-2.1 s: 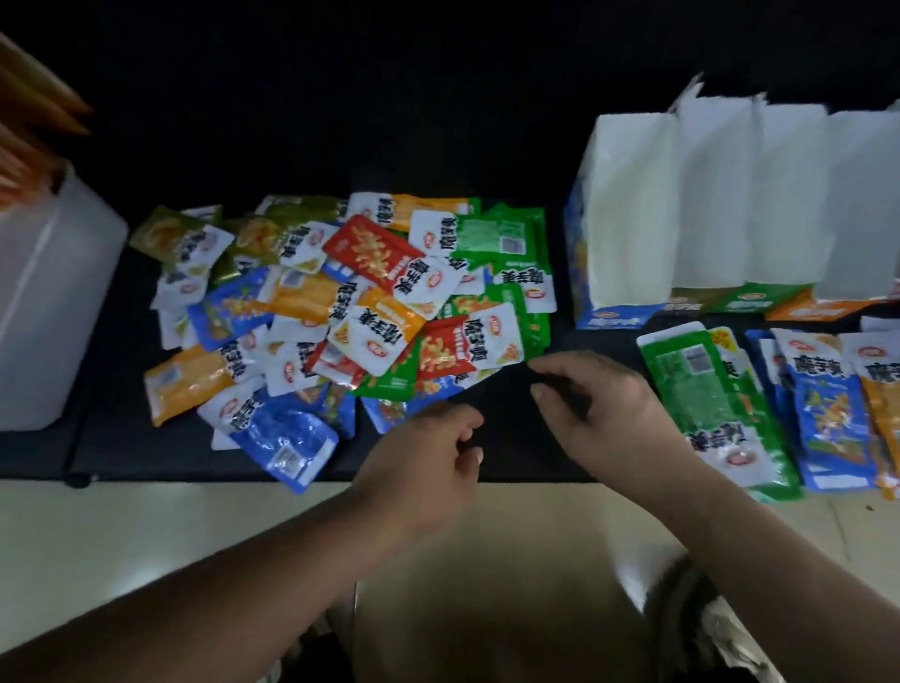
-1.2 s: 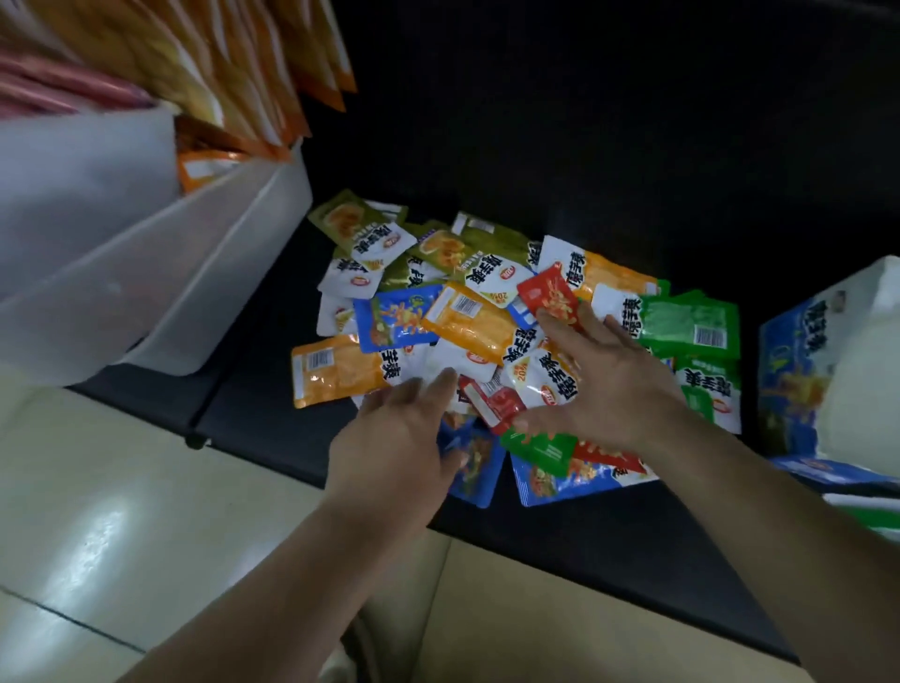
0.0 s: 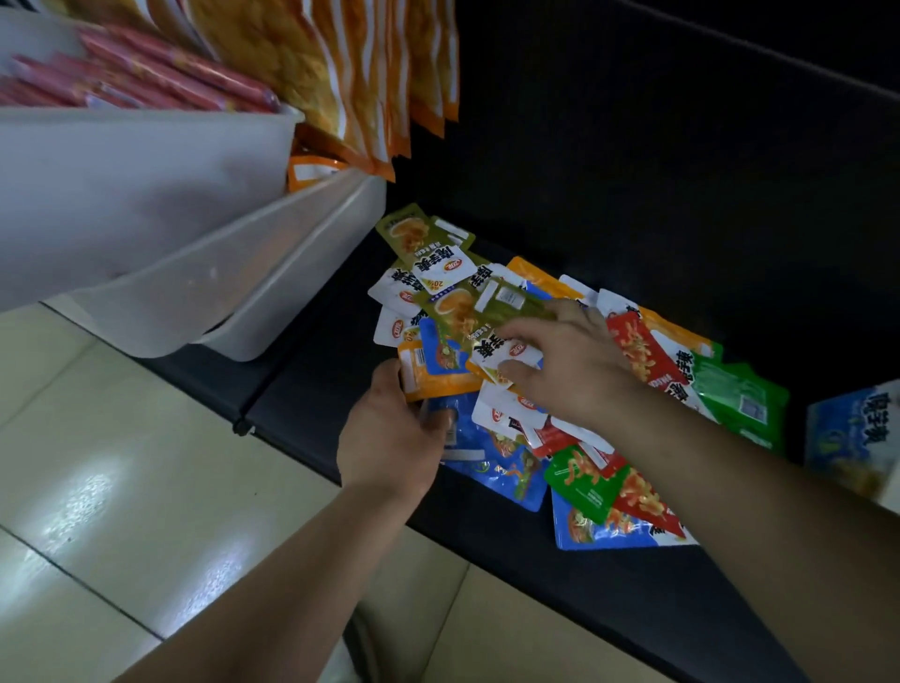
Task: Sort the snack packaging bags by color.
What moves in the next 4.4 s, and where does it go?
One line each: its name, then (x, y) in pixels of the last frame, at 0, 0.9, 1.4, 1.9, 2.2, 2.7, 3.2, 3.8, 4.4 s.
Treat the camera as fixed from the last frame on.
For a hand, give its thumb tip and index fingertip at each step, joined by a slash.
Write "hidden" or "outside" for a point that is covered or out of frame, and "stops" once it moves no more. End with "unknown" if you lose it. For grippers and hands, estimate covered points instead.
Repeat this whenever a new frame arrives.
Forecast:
olive-gold snack packet: (485, 332) (415, 326) (451, 299) (621, 439) (706, 510) (794, 576) (897, 660) outside outside
olive-gold snack packet: (506, 300) (451, 417) (488, 436) (612, 563) (666, 628) outside outside hidden hidden
blue snack packet: hidden hidden (582, 343) (688, 488) (813, 622) outside outside outside outside
orange snack packet: hidden hidden hidden hidden (684, 570) (782, 593) (859, 659) (816, 624) (821, 682)
blue snack packet: (461, 437) (452, 466) (501, 527) outside outside outside outside outside outside
left hand: (445, 408)/(423, 383) (434, 351)/(407, 345) (470, 348)/(453, 331) (633, 463)/(630, 436) (711, 540)/(705, 475) (803, 594)/(790, 524) outside/(859, 578) outside outside
right hand: (499, 361)/(495, 331) (510, 375)/(494, 343) (554, 374)/(618, 257) (672, 511)/(674, 494) (825, 639)/(835, 635) outside outside outside outside

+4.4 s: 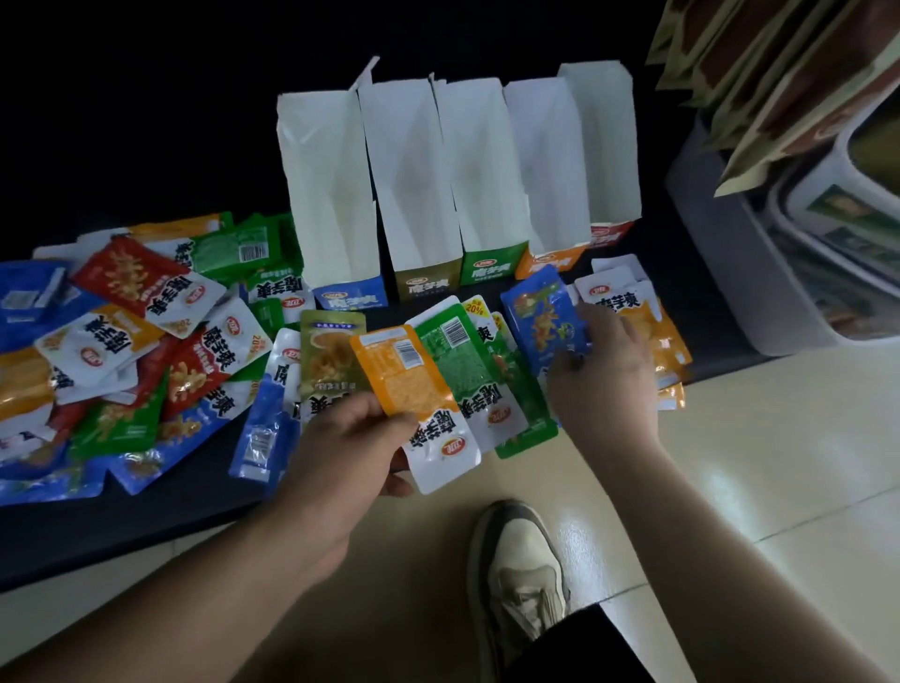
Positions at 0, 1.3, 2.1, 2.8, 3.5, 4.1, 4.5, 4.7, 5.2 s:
olive-gold snack packet: (332, 366) (332, 366) (260, 380) (328, 374) (339, 381) (322, 370) (311, 363) hidden hidden
olive-gold snack packet: hidden (361, 383) (308, 405) (263, 423) (277, 428) (355, 408) (374, 383) (361, 374) (361, 374)
blue snack packet: (548, 327) (513, 348) stops
orange snack packet: (415, 406) (629, 339) stops
blue snack packet: (247, 495) (247, 495) (162, 520) (180, 522) (220, 522) (252, 452) (224, 456) (238, 455) (390, 416)
blue snack packet: (270, 408) (270, 408) (158, 423) (182, 382) (204, 345) (252, 347) (217, 352) (232, 351) (348, 324)
left hand: (411, 419)/(422, 421) (407, 431)/(415, 406) (286, 440)/(262, 405) (289, 464)/(265, 385) (298, 457)/(268, 385) (319, 441)/(307, 390) (278, 437)/(260, 390) (287, 436)/(267, 383) (380, 413)/(394, 395)
right hand: (568, 354)/(574, 316) (529, 342)/(526, 326) (275, 456)/(267, 397) (345, 394)/(358, 356) (356, 408)/(365, 383) (378, 420)/(400, 418) (396, 390)/(412, 385) (384, 388)/(406, 372) (435, 380)/(434, 369)

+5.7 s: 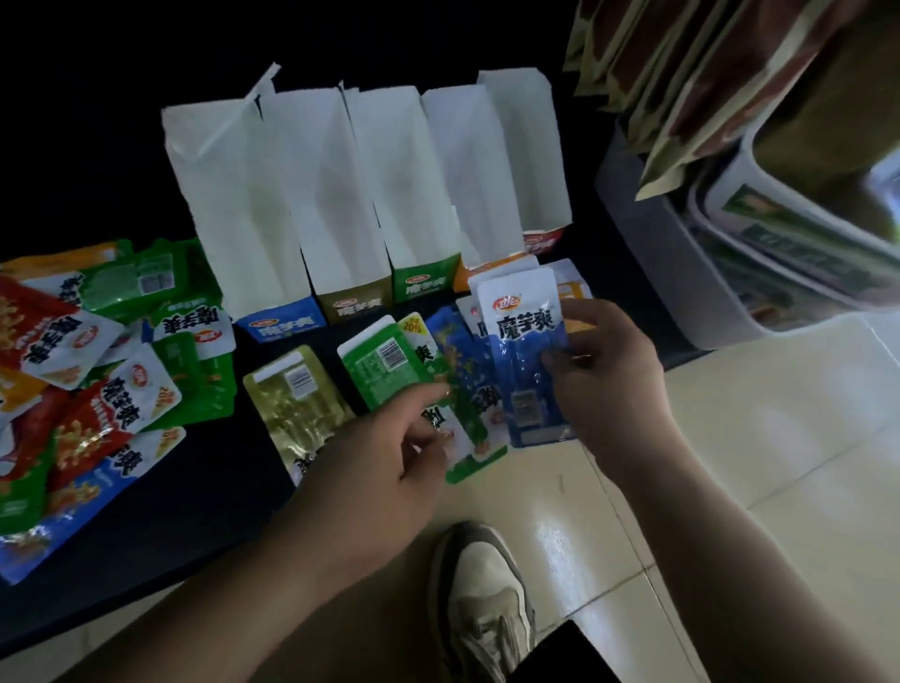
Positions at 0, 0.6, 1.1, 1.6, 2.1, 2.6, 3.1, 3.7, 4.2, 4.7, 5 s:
blue snack packet: (530, 356) (497, 351) (527, 340) (493, 340) (502, 347) stops
blue snack packet: (499, 273) (492, 317) (487, 349) hidden hidden hidden hidden hidden hidden hidden hidden
bunch of green snack packets: (152, 289) (152, 289) (152, 289) (152, 289) (152, 289) (142, 283) outside (53, 398) outside outside (22, 443)
red snack packet: (42, 332) (42, 332) (42, 332) (42, 332) (42, 332) (42, 332) outside outside outside outside outside
red snack packet: (115, 413) (115, 413) (115, 413) (115, 413) (115, 413) (92, 418) hidden hidden hidden outside outside
orange snack packet: (46, 265) (46, 265) (46, 265) (46, 265) (46, 265) (46, 265) outside outside stops
left hand: (448, 438)/(451, 372) (424, 448)/(435, 416) (407, 452)/(419, 429) (381, 448)/(390, 412) (243, 493)/(259, 464) (129, 506)/(111, 425) outside (14, 453)/outside outside outside outside
right hand: (554, 353)/(554, 312) (538, 332)/(532, 326) (570, 328)/(565, 322) (487, 361)/(501, 328) (279, 432)/(267, 427) (64, 376)/(86, 288) outside (14, 397)/(55, 345) (18, 444)/(64, 370) (28, 436)/(52, 384) (51, 398)/(57, 386)

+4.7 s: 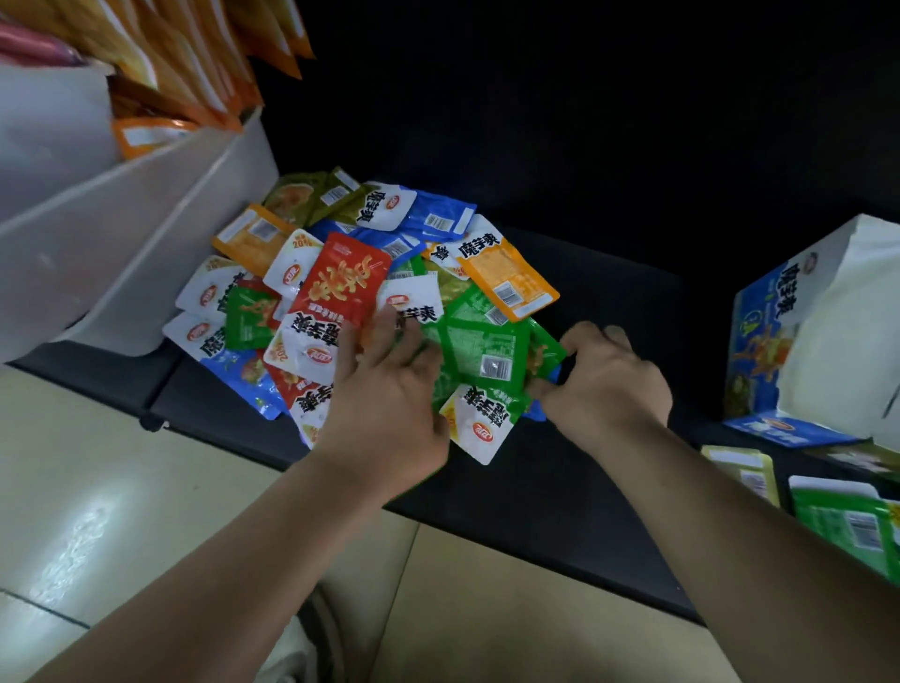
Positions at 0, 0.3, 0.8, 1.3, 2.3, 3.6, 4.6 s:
bunch of green snack packets: (478, 359) (492, 370) (511, 394) (506, 388) (577, 415) (817, 568) (875, 517)
left hand: (441, 407)/(434, 344) (480, 457)/(485, 387) (512, 410)/(492, 349) (502, 398)/(491, 374) (534, 420)/(559, 407) (762, 584)/(800, 563) (704, 536)/(704, 488)
right hand: (530, 381)/(562, 352) (576, 370)/(568, 358) (559, 379)/(583, 346) (572, 376)/(605, 319) (585, 402)/(578, 384) (810, 580)/(811, 568) (823, 581)/(832, 535)

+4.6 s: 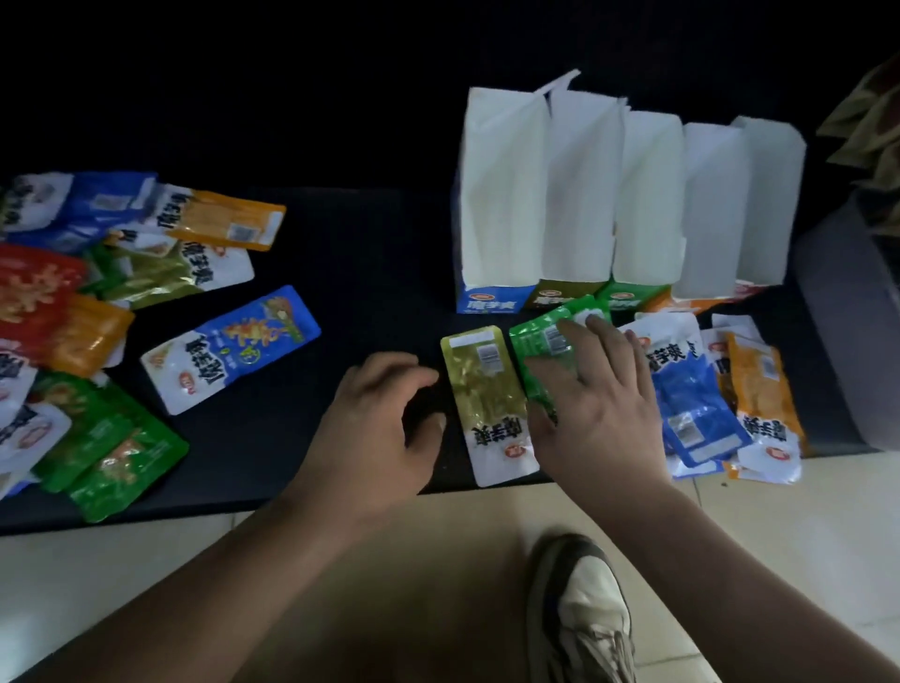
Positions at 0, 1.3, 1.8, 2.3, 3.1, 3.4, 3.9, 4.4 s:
bunch of green snack packets: (555, 345) (568, 376) stops
red snack packet: (28, 310) (85, 329) (181, 331) (293, 303) (393, 261) stops
blue snack packet: (231, 348) (240, 379) (203, 397) (137, 331) (174, 391) (253, 359) (322, 386) (494, 440)
orange snack packet: (87, 335) (87, 335) outside outside outside (87, 367) (215, 357) (334, 391)
left hand: (437, 415)/(433, 374) (70, 430)/(38, 382) (102, 365)/(76, 340) (218, 331)/(218, 311) (151, 377)/(106, 310) (156, 394)/(133, 366) (221, 419)/(221, 353) (343, 404)/(327, 406)
right hand: (543, 411)/(543, 372) (206, 349)/(199, 316) (213, 345)/(197, 337) (246, 331)/(275, 305) (167, 447)/(190, 378) (256, 405)/(280, 354) (316, 402)/(327, 381) (498, 449)/(522, 439)

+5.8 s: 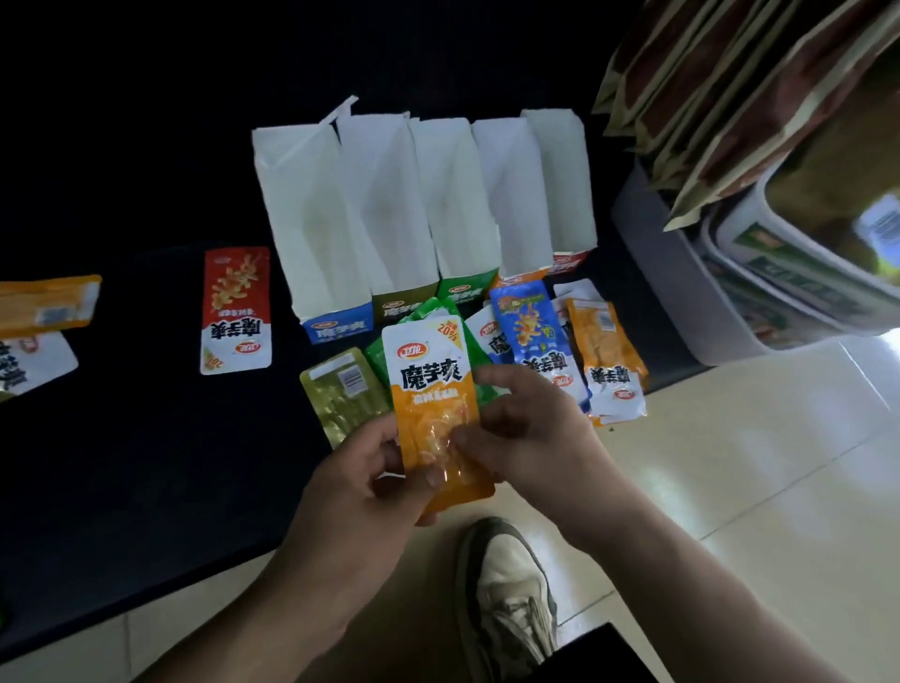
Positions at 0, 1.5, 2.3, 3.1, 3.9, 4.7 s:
orange snack packet: (436, 411) (519, 348) hidden hidden hidden hidden
red snack packet: outside outside outside (17, 555) outside (195, 341)
red snack packet: outside outside outside outside outside (129, 267)
green snack packet: outside outside outside outside outside (6, 443)
left hand: (442, 464)/(444, 422) (243, 507)/(252, 483) outside outside outside (60, 494)/outside
right hand: (459, 431)/(467, 384) (254, 439)/(249, 429) outside outside outside (197, 321)/(224, 340)

